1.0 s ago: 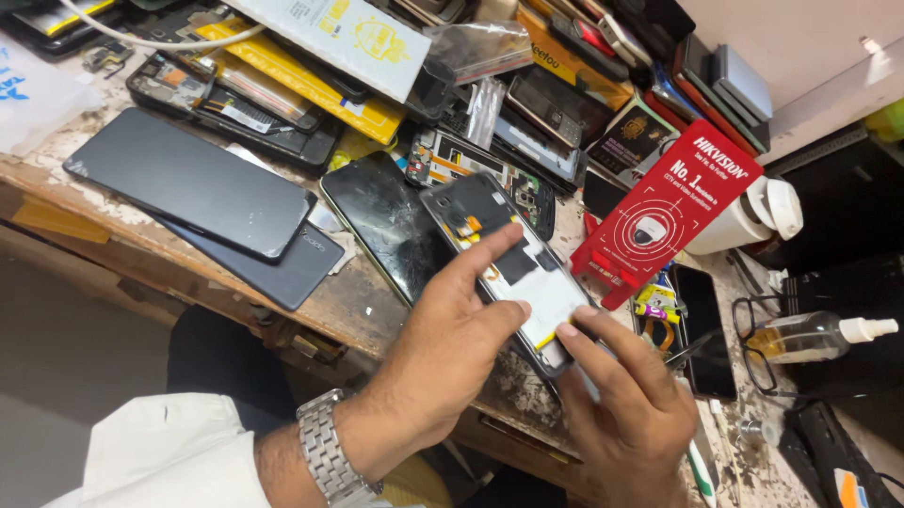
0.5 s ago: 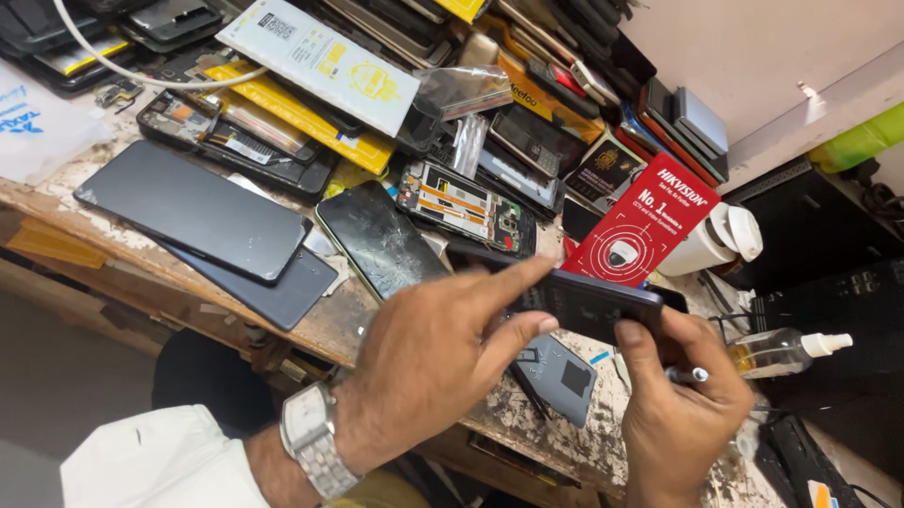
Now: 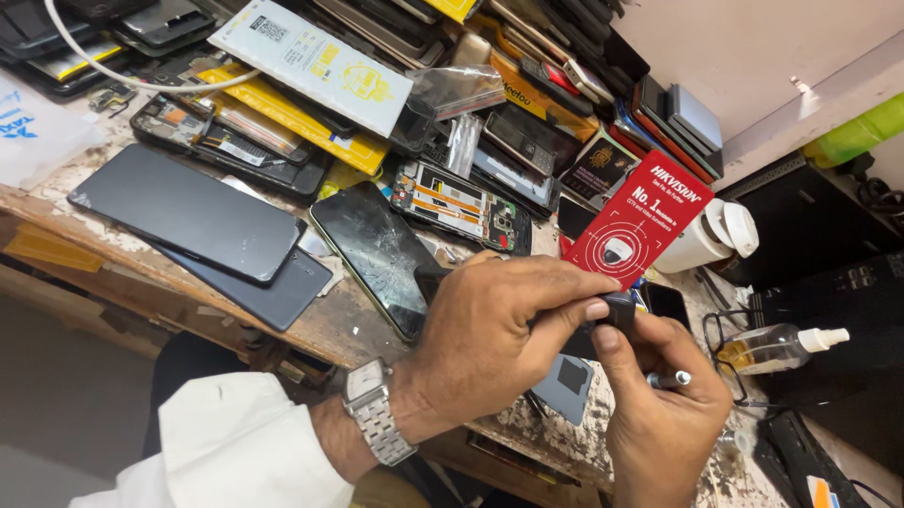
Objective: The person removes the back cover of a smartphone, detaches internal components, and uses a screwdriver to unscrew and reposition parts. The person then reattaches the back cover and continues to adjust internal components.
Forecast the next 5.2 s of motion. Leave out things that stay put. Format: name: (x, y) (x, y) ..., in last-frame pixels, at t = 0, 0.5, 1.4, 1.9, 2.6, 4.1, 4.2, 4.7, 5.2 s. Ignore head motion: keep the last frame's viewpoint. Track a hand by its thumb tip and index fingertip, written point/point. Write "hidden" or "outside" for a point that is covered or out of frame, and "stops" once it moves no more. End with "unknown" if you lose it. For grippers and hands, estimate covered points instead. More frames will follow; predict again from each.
black smartphone with exposed internals: (576, 327) (587, 319) (596, 318) (614, 322) (597, 339) (491, 351) stops
silver precision screwdriver: (667, 380) (715, 391) (724, 389) (731, 405) hidden (604, 396) (603, 397) (623, 397) (599, 392)
left hand: (595, 310)/(610, 290) (572, 307)/(580, 274) (521, 273)/(533, 256) (525, 283)/(542, 250) (494, 264)/(515, 254) (485, 353)/(476, 255) (488, 351)/(486, 258) (511, 351)/(514, 342) (516, 356)/(516, 347)
right hand: (603, 332)/(619, 313) (659, 340)/(666, 323) (688, 340)/(682, 330) (705, 354)/(690, 351) (667, 411)/(692, 408) (597, 395)/(631, 381) (595, 395)/(629, 381) (616, 395)/(668, 391) (588, 392)/(641, 384)

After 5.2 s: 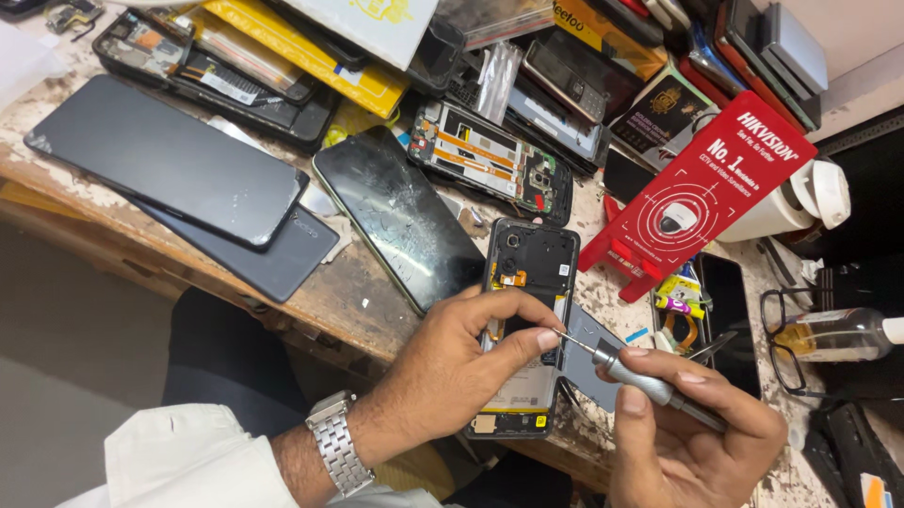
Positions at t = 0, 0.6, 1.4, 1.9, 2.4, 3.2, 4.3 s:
black smartphone with exposed internals: (523, 327) (522, 327) (504, 294) stops
silver precision screwdriver: (647, 385) (642, 384) (636, 435) (619, 431) (598, 418) (594, 434) (588, 421)
left hand: (552, 341)/(551, 329) (545, 336)/(553, 327) (508, 337)/(523, 246) (505, 330)/(519, 242) (508, 335)/(526, 246) (512, 329)/(526, 242) (505, 331)/(522, 246)
right hand: (633, 383)/(702, 382) (630, 379)/(697, 377) (619, 441)/(665, 429) (600, 433)/(642, 422) (586, 431)/(594, 386) (590, 426)/(596, 398) (571, 419)/(594, 397)

